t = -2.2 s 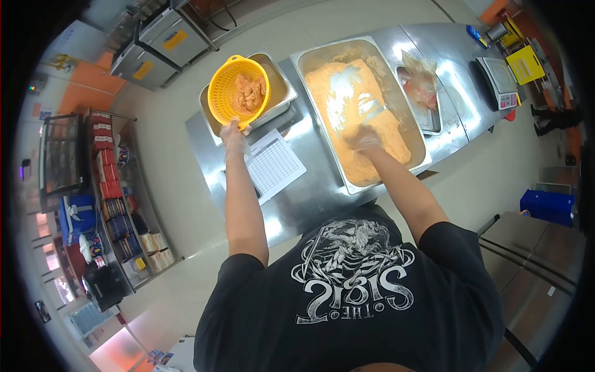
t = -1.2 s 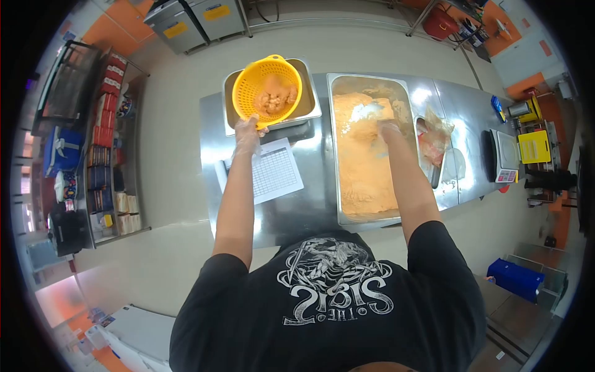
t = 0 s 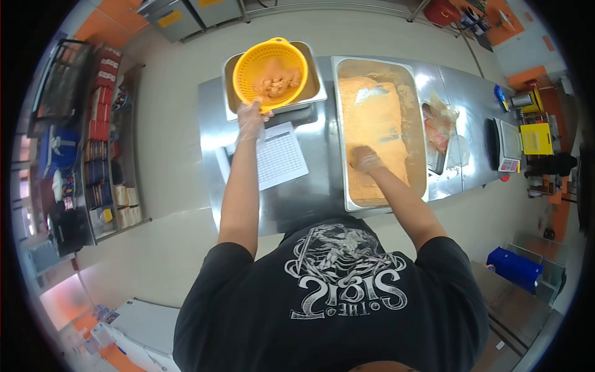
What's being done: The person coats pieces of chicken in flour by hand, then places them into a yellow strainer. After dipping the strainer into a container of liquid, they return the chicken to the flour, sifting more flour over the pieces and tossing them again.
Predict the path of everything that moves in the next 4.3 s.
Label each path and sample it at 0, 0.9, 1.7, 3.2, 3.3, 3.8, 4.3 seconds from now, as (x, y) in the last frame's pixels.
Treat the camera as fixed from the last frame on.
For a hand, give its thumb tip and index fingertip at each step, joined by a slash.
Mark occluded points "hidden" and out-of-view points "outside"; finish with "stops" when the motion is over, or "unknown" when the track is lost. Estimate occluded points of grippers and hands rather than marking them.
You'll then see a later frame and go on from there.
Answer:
yellow plastic strainer: (271, 75) (275, 64) (267, 52) (407, 106) (409, 104) (416, 99) (414, 92)
raw chicken pieces: (278, 81) (272, 70) (254, 59) (367, 113) (368, 116) (374, 135) (374, 135)
left hand: (259, 98)/(259, 99) (255, 88)/(253, 85) (244, 85)/(242, 80) (386, 114)/(388, 116) (388, 113)/(389, 115) (392, 106)/(394, 108) (384, 90)/(385, 92)
right hand: (350, 164)/(355, 153) (379, 128)/(382, 124) (397, 174)/(396, 167) (402, 182)/(401, 182) (402, 182)/(401, 181) (402, 180)/(401, 180) (400, 175)/(399, 174)

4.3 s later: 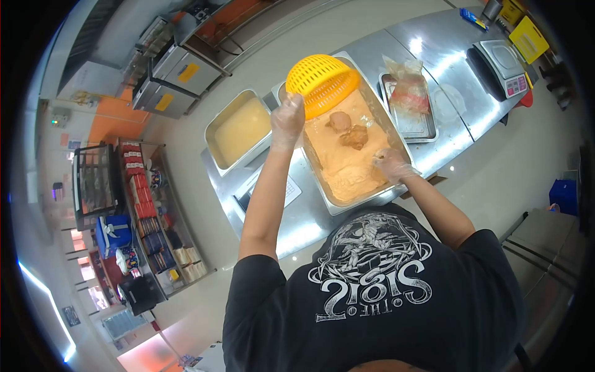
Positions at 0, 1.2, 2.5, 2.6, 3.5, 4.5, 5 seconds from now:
yellow plastic strainer: (322, 84) (240, 132) stops
round metal mesh sieve: hidden hidden hidden hidden (322, 293) (303, 142) (320, 120)
left hand: (296, 100)/(297, 102) (227, 179)/(232, 181) (363, 197)/(359, 199) (365, 197)/(360, 198) (347, 311)/(348, 311) (325, 189)/(327, 191) (332, 161)/(331, 163)
right hand: (375, 160)/(378, 159) (386, 169)/(385, 160) (387, 176)/(381, 168) (387, 175)/(382, 168) (338, 173)/(331, 163) (331, 180)/(337, 178) (350, 108)/(342, 115)

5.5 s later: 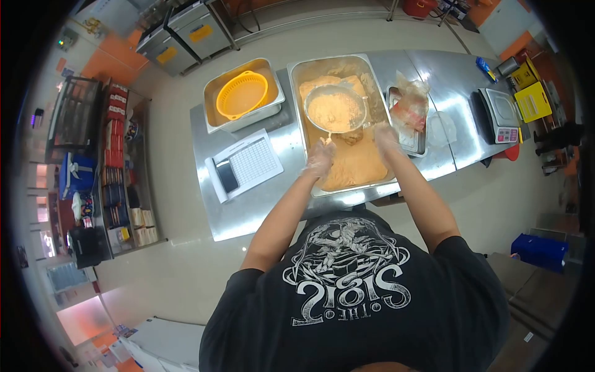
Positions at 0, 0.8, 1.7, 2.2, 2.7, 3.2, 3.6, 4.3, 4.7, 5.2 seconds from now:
round metal mesh sieve: (336, 109) (333, 111) (340, 115) (329, 117) (328, 121) (332, 125) stops
left hand: (333, 145)/(330, 149) (325, 153)/(324, 154) (338, 152)/(335, 155) (324, 160)/(323, 162) (324, 162)/(322, 161) (325, 163)/(322, 166) (325, 164)/(323, 165) (325, 162)/(326, 162) (326, 164)/(325, 162) (324, 164)/(321, 166)
right hand: (372, 125)/(374, 127) (319, 161)/(321, 164) (370, 124)/(368, 132) (340, 164)/(342, 165) (337, 154)/(339, 156) (353, 108)/(350, 114) (362, 152)/(365, 153) (324, 169)/(322, 165) (319, 168)/(324, 169) (357, 128)/(352, 136)

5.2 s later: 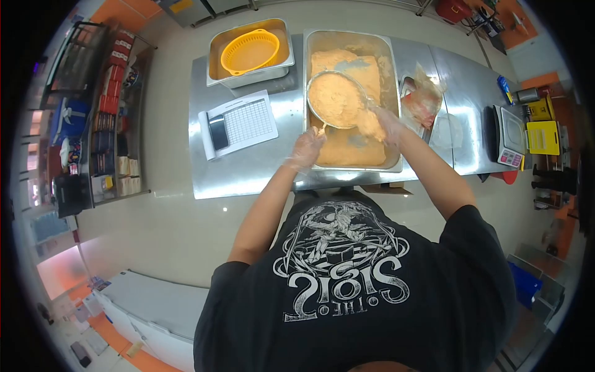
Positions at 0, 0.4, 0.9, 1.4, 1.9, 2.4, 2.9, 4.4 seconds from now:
round metal mesh sieve: (337, 100) (338, 99) (337, 96) (337, 96) (335, 98) (344, 98) (355, 74) (354, 84)
left hand: (323, 137)/(319, 139) (324, 138)/(320, 140) (325, 137)/(322, 139) (323, 137)/(322, 137) (325, 137)/(319, 140) (339, 134)/(334, 138) (372, 117)/(369, 119) (340, 142)/(329, 146)
right hand: (365, 108)/(357, 115) (374, 133)/(375, 131) (327, 142)/(330, 142) (320, 151)/(321, 147) (348, 136)/(346, 136) (366, 94)/(371, 97) (366, 98)/(360, 104) (383, 92)/(385, 95)

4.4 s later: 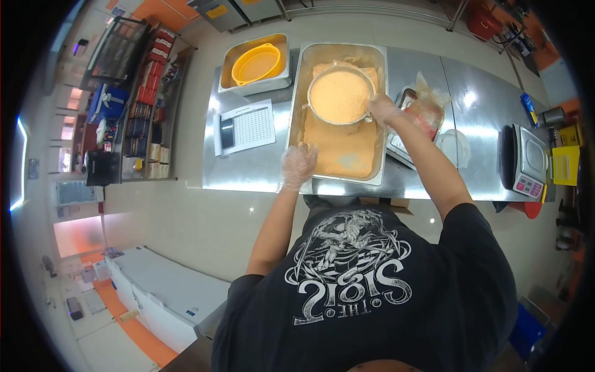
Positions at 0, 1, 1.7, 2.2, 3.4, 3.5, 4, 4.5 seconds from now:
round metal mesh sieve: (341, 95) (349, 95) (350, 94) (346, 96) (339, 93) (339, 100) (352, 91) (354, 97)
right hand: (370, 102)/(375, 106) (378, 102)/(381, 107) (379, 101)/(383, 105) (376, 96)/(380, 100) (367, 101)/(373, 105) (368, 100)/(375, 103) (379, 99)/(383, 101) (383, 100)/(388, 104)

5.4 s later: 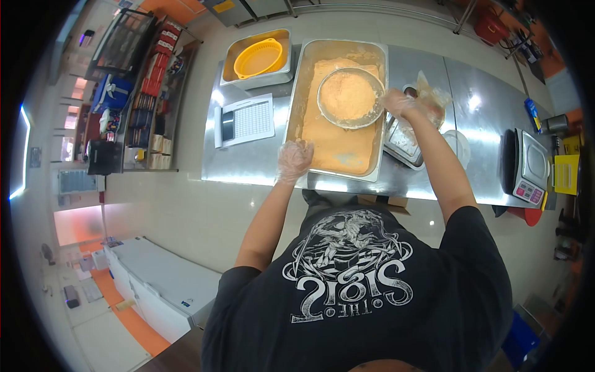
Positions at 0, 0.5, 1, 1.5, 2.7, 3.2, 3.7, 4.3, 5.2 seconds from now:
round metal mesh sieve: (351, 98) (353, 86) (347, 96) (348, 92) (347, 100) (341, 81) (337, 87) (352, 87) (346, 101)
right hand: (381, 98)/(386, 101) (380, 95)/(386, 99) (376, 96)/(383, 98) (378, 95)/(384, 98) (379, 96)/(385, 98) (370, 92)/(375, 94) (367, 87)/(372, 90) (382, 94)/(388, 97) (379, 96)/(384, 100)

